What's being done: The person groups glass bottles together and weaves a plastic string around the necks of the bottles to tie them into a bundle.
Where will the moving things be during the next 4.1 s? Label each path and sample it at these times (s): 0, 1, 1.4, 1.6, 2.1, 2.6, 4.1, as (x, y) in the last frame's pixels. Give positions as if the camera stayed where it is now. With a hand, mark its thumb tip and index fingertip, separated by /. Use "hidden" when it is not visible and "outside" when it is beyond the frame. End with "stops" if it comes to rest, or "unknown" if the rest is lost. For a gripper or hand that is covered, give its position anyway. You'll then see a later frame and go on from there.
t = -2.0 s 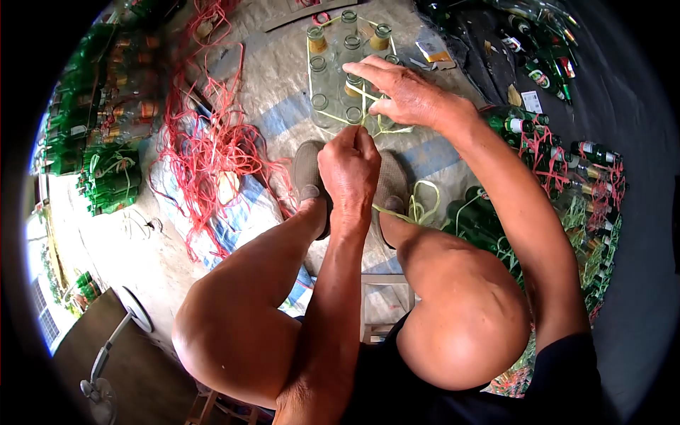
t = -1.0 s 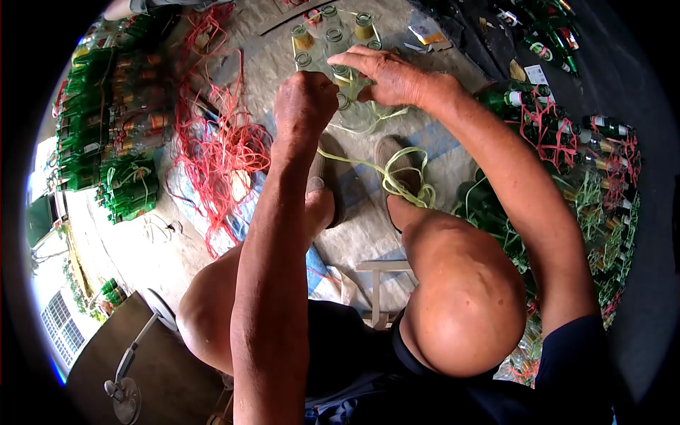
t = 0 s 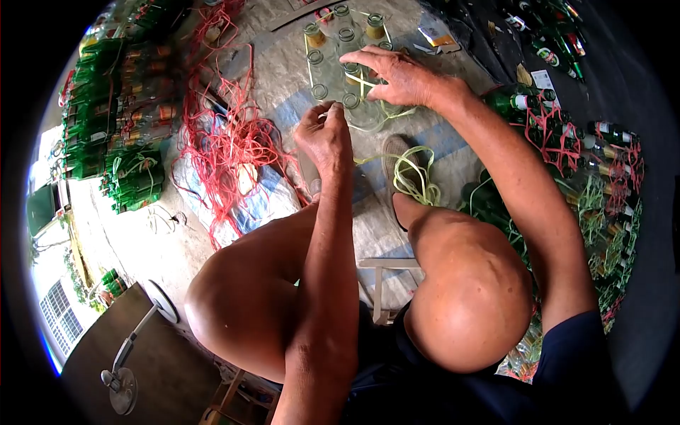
yellow-green plastic string: (342, 105) (344, 103) (345, 103) (345, 103) (339, 102) (340, 100) (345, 90)
left hand: (339, 104)/(334, 103) (339, 108)/(338, 109) (337, 106)/(340, 106) (339, 106)/(341, 105) (337, 100)/(340, 106) (337, 94)/(344, 108) (343, 98)/(349, 100)
right hand: (372, 93)/(343, 59) (368, 92)/(340, 56) (361, 80)/(336, 69) (349, 82)/(334, 87) (358, 84)/(337, 97) (349, 84)/(343, 83) (357, 50)/(356, 43)

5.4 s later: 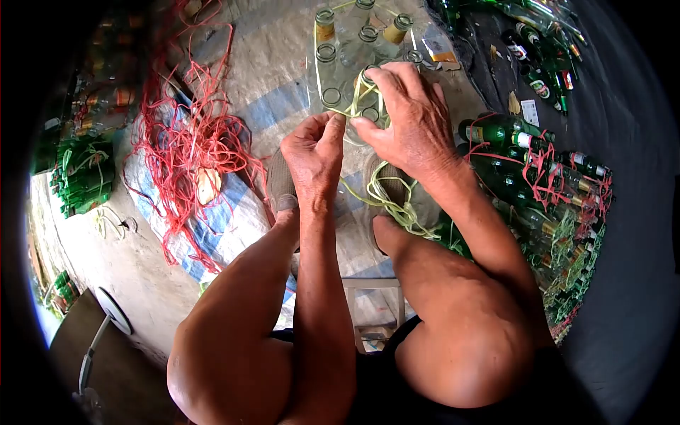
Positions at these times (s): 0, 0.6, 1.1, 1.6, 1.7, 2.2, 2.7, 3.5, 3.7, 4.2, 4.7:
yellow-green plastic string: (353, 115) (348, 119) (353, 117) (344, 118) (343, 118) (349, 111) (353, 110) (376, 117) (373, 117) (369, 118) (358, 111)
left hand: (339, 116)/(338, 119) (330, 124)/(325, 121) (341, 82)/(333, 81) (328, 85)/(323, 84) (325, 83)/(320, 81) (324, 88)/(321, 93) (325, 91)/(324, 96) (380, 118)/(376, 129) (373, 120)/(371, 130) (363, 117)/(360, 127) (358, 110)/(351, 128)
right hand: (363, 120)/(375, 77) (368, 120)/(380, 86) (372, 121)/(384, 91) (372, 120)/(381, 88) (372, 119)/(380, 86) (389, 131)/(400, 89) (417, 107)/(418, 93) (440, 68)/(429, 54) (451, 74)/(435, 56) (391, 96)/(371, 98) (383, 102)/(361, 105)

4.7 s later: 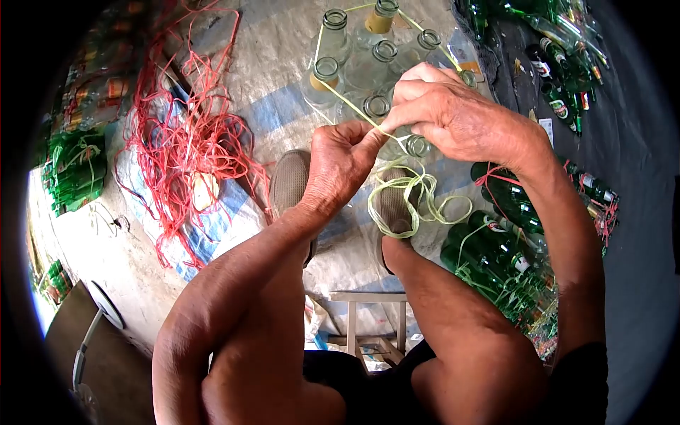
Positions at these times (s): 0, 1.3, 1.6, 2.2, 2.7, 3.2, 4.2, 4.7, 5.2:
yellow-green plastic string: (387, 133) (401, 128) (402, 128) (404, 126) (399, 128) (380, 127) (398, 123) (384, 124) (370, 136)
left hand: (387, 130)/(375, 150) (391, 130)/(387, 137) (395, 130)/(390, 141) (394, 130)/(392, 137) (388, 134)/(384, 143) (369, 132)/(369, 138) (377, 112)/(371, 109) (372, 74)/(362, 70) (348, 94)/(341, 92)
right hand: (419, 126)/(394, 127) (455, 111)/(460, 104) (455, 98)/(464, 92) (444, 73)/(444, 69) (431, 72)/(431, 69) (398, 125)/(420, 77) (397, 129)/(416, 87) stops

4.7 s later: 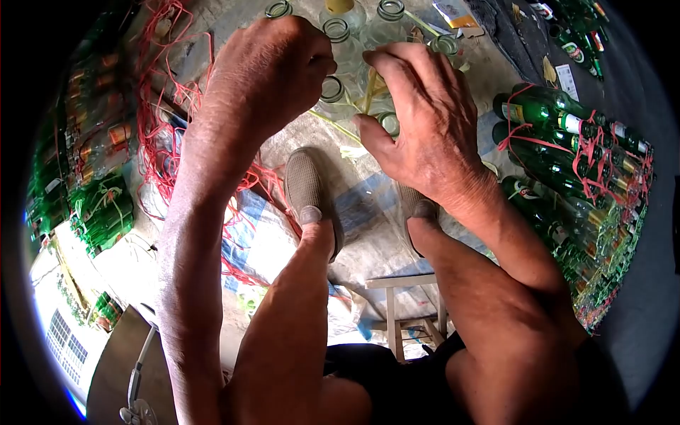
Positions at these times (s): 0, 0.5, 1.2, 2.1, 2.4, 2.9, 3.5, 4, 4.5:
bundle of clear glass bottles: (354, 60) (354, 60) (340, 62) (356, 56) stops
yellow-green plastic string: (357, 110) (347, 126) (320, 106) (316, 96) (315, 91) (322, 87) (320, 80) (319, 77) (316, 82)
left hand: (325, 61)/(317, 59) (307, 90)/(303, 89) (303, 102)/(304, 103) (312, 89)/(311, 103) (307, 87)/(312, 103) (307, 87)/(318, 90) (312, 83)/(323, 90) (313, 84)/(326, 81) (309, 89)/(320, 92)
right hand: (372, 115)/(375, 65) (373, 112)/(369, 61) (366, 103)/(353, 59) (348, 76)/(307, 82) (351, 68)/(313, 66) (361, 67)/(360, 64) (358, 25)/(363, 16) (345, 3)/(348, 1) outside/(342, 5)

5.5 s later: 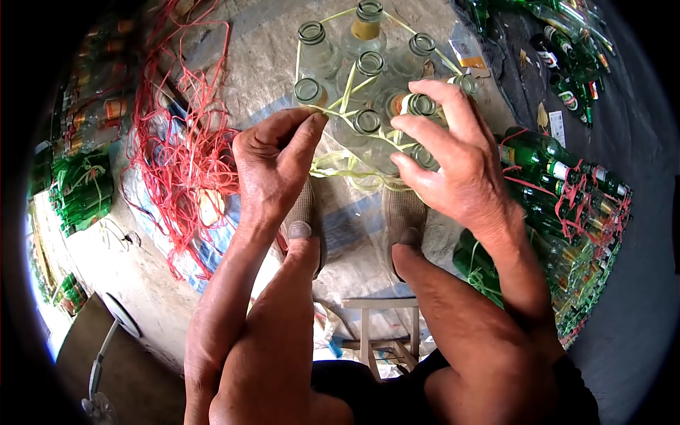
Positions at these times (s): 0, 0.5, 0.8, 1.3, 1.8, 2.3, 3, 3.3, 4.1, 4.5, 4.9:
bundle of clear glass bottles: (378, 89) (389, 92) (394, 96) (394, 96) (394, 96) (394, 96) (394, 96) (396, 95) (413, 87) (406, 85) (406, 85)
yellow-green plastic string: (342, 115) (368, 142) (372, 143) (379, 137) (371, 131) (362, 136) (362, 131) (365, 131) (390, 146) (383, 145) (376, 138)
left hand: (318, 120)/(319, 117) (357, 159)/(356, 157) (360, 161)/(359, 158) (356, 137)/(351, 139) (348, 104)/(343, 103) (327, 112)/(325, 108) (319, 114)/(321, 117) (319, 115)/(321, 122) (378, 153)/(378, 150) (373, 146)/(376, 146) (369, 138)/(366, 145)
right hand: (410, 154)/(406, 122) (452, 138)/(436, 112) (415, 144)/(402, 90) (402, 139)/(393, 97) (407, 136)/(395, 98) (405, 141)/(389, 95) (443, 154)/(461, 127) (441, 149)/(458, 125) (497, 120)/(496, 86) (442, 119)/(413, 106) (407, 118)/(373, 119)

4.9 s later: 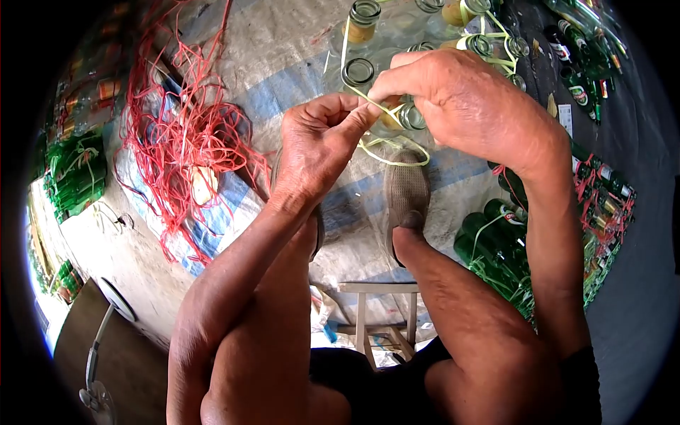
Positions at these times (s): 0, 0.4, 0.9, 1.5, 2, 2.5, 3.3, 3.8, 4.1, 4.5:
yellow-green plastic string: (385, 110) (375, 106) (372, 99) (382, 102) (394, 98) (394, 97) (377, 103) (365, 102) (367, 99) (387, 86)
left hand: (376, 110)/(373, 118) (372, 98)/(364, 113) (365, 98)/(358, 118) (377, 102)/(373, 117) (377, 107)/(378, 117) (377, 105)/(375, 117) (354, 117)/(358, 124) (342, 114)/(344, 115) (342, 110)/(340, 113) (369, 59)/(364, 54)
right hand: (422, 90)/(383, 88) (423, 97)/(390, 103) (413, 93)/(401, 87) (449, 94)/(448, 80) (459, 53)/(468, 49) (440, 32)/(446, 30) (422, 33)/(424, 18) (399, 109)/(419, 44) (400, 106)/(420, 44) (405, 107)/(422, 47)

